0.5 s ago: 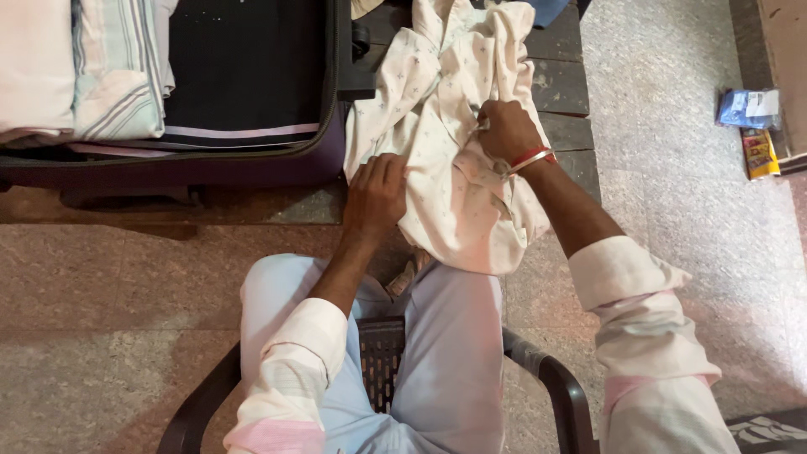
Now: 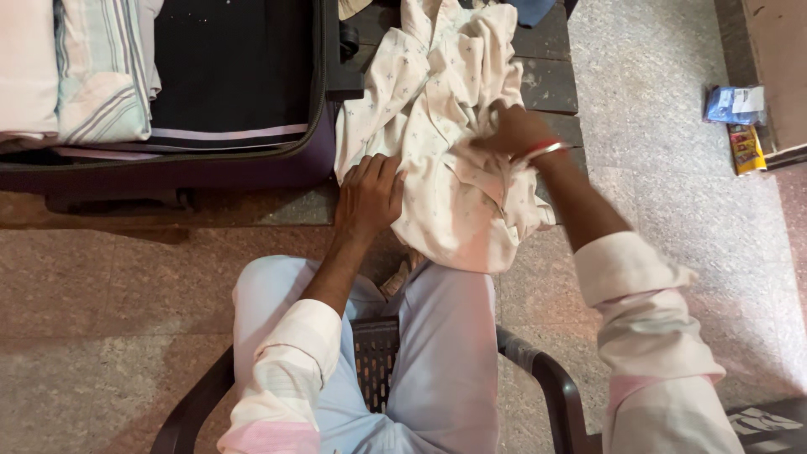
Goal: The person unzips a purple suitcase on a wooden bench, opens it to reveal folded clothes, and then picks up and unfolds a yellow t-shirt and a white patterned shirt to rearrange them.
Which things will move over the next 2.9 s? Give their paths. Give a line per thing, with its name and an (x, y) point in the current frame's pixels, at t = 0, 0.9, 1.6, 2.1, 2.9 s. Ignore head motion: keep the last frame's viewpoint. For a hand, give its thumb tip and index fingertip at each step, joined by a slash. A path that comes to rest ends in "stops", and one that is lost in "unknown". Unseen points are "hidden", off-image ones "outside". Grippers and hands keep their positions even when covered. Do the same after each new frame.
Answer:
white patterned shirt: (444, 136) (426, 79) (422, 82) (426, 102) (442, 131)
left hand: (404, 174)/(397, 163) (406, 177)/(397, 159) (386, 182)/(386, 161) (385, 180)/(385, 177) (398, 186)/(386, 160)
right hand: (472, 141)/(497, 111) (512, 16)/outside (409, 195)/(403, 103) (429, 172)/(406, 140) (486, 158)/(470, 67)

